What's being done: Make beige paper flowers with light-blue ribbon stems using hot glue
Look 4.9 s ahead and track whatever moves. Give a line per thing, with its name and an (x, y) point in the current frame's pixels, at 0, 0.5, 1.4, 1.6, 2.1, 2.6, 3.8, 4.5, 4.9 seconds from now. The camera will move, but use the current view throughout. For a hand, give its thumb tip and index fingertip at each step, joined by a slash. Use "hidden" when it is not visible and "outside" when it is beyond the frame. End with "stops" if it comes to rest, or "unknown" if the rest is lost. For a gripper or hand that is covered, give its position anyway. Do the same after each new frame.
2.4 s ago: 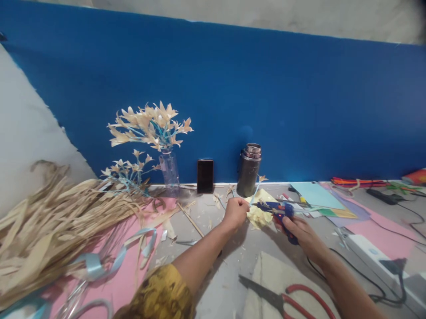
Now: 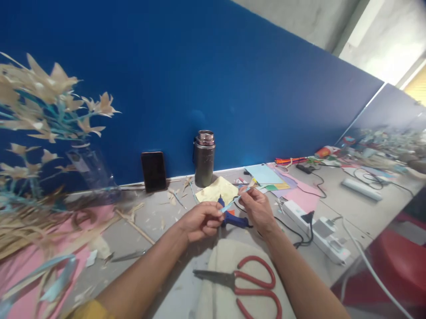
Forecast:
beige flower with blue stem: (238, 197) (235, 198) (245, 199) (244, 197) (239, 196) (238, 192) (241, 196) (243, 197) (183, 165)
left hand: (225, 220)/(221, 214) (222, 216)/(216, 213) (228, 216)/(223, 213) (229, 217)/(224, 214) (229, 212)/(226, 213) (227, 211)/(221, 211) (230, 217)/(225, 213) (229, 221)/(225, 218) (175, 188)/(164, 190)
right hand: (244, 194)/(242, 197) (240, 194)/(239, 198) (240, 200)/(239, 202) (242, 201)/(241, 201) (233, 199)/(237, 207) (234, 199)/(233, 203) (233, 202)/(233, 206) (233, 205)/(233, 209) (234, 202)/(239, 209)

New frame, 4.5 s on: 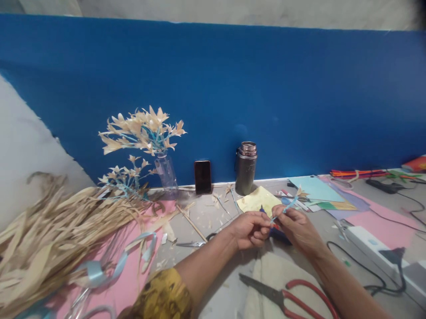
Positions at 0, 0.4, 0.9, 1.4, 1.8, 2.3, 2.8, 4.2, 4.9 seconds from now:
beige flower with blue stem: (288, 206) (232, 170) (194, 197) (199, 212) (204, 218) (205, 225) (222, 234) (221, 227) (216, 224)
left hand: (273, 229)/(268, 224) (225, 190)/(217, 191) (189, 230)/(176, 232) (192, 240)/(184, 242) (194, 245)/(188, 249) (202, 250)/(196, 255) (211, 258)/(204, 262) (211, 261)/(209, 261) (210, 258)/(207, 260)
right hand: (277, 213)/(276, 218) (277, 211)/(282, 219) (272, 223)/(272, 227) (230, 264)/(225, 269) (217, 264)/(216, 268) (215, 249)/(219, 254) (215, 254)/(219, 256) (213, 250)/(222, 261) (214, 251)/(219, 258)

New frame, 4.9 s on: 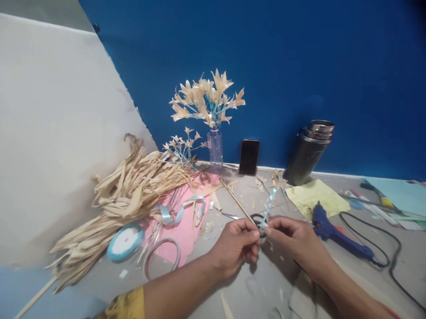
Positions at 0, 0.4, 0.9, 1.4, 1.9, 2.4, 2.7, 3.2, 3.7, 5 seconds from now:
beige flower with blue stem: (269, 204) (280, 209) (269, 203) (253, 197) (259, 197) (267, 204) (260, 201) (248, 204) (235, 203) (247, 206)
left hand: (263, 234)/(256, 234) (268, 241)/(260, 242) (267, 238)/(258, 241) (260, 229)/(254, 233) (264, 235)/(258, 238) (262, 238)/(256, 246) (263, 233)/(258, 240) (264, 238)/(257, 236) (263, 232)/(256, 233) (258, 243)/(255, 241)
right hand: (266, 229)/(268, 236) (269, 231)/(273, 239) (264, 231)/(269, 241) (272, 225)/(269, 234) (260, 243)/(262, 252) (262, 248)/(265, 255) (261, 246)/(264, 252) (262, 248)/(265, 253) (262, 242)/(260, 254) (263, 250)/(262, 258)

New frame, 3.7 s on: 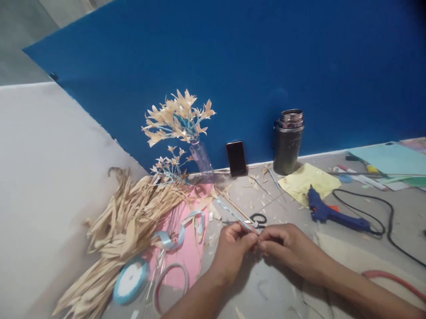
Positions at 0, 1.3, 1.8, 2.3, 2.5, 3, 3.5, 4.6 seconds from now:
beige flower with blue stem: (230, 212) (243, 211) (239, 211) (238, 210) (245, 201) (258, 188) (251, 191) (252, 205)
left hand: (260, 234)/(255, 236) (259, 246)/(257, 244) (255, 231)/(251, 243) (257, 233)/(251, 244) (260, 233)/(256, 232) (246, 215)/(245, 211) (248, 188)/(248, 189) (261, 205)/(267, 208)
right hand: (263, 245)/(263, 258) (267, 251)/(268, 260) (268, 247)/(266, 258) (268, 248)/(266, 260) (266, 238)/(268, 249) (270, 216)/(269, 224) (269, 224)/(268, 232) (269, 221)/(267, 228)

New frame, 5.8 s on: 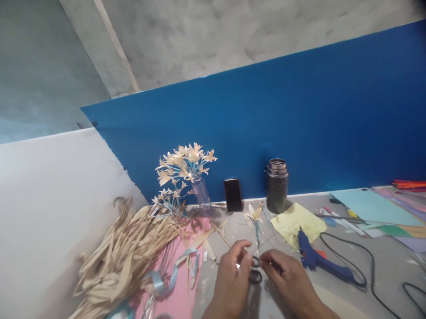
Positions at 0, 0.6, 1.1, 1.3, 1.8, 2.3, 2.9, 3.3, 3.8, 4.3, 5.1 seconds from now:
beige flower with blue stem: (257, 235) (247, 233) (236, 215) (242, 197) (260, 215) (260, 221) stops
left hand: (250, 253)/(253, 248) (250, 252)/(255, 259) (243, 235)/(246, 244) (247, 220)/(249, 223) (264, 234)/(262, 232) (268, 276)/(266, 277) outside/(278, 317) (236, 270)/(246, 284) unknown
right hand: (260, 260)/(261, 268) (260, 268)/(256, 277) (260, 265)/(254, 270) (261, 271)/(260, 279) (268, 249)/(264, 250) (257, 268)/(255, 264) outside/(253, 292) (255, 301)/(247, 289) (264, 283)/(254, 278) (263, 298)/(251, 298) (261, 294)/(263, 299)

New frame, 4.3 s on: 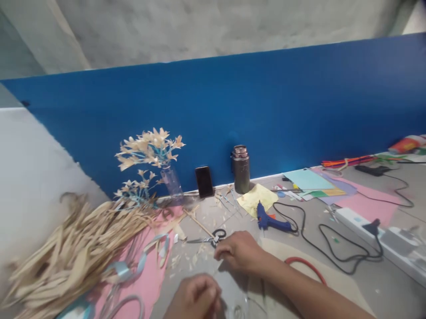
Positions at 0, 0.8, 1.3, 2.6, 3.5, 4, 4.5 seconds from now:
beige flower with blue stem: (223, 204) (221, 207) (218, 197) (204, 208) stops
light-blue ribbon strip: (144, 253) (144, 253) (144, 253) (144, 253) (165, 246) (160, 226) (198, 246)
left hand: (221, 286)/(217, 303) (224, 222)/(223, 219) (214, 208)/(218, 206) (195, 247)/(202, 247) (163, 241)/(168, 241) (167, 241)/(167, 244) (191, 244)/(189, 252)
right hand: (224, 258)/(214, 262) (222, 257)/(225, 261) (223, 257)/(223, 262) (230, 216)/(230, 217) (223, 246)/(226, 253) (215, 246)/(218, 254) (207, 238)/(211, 257)

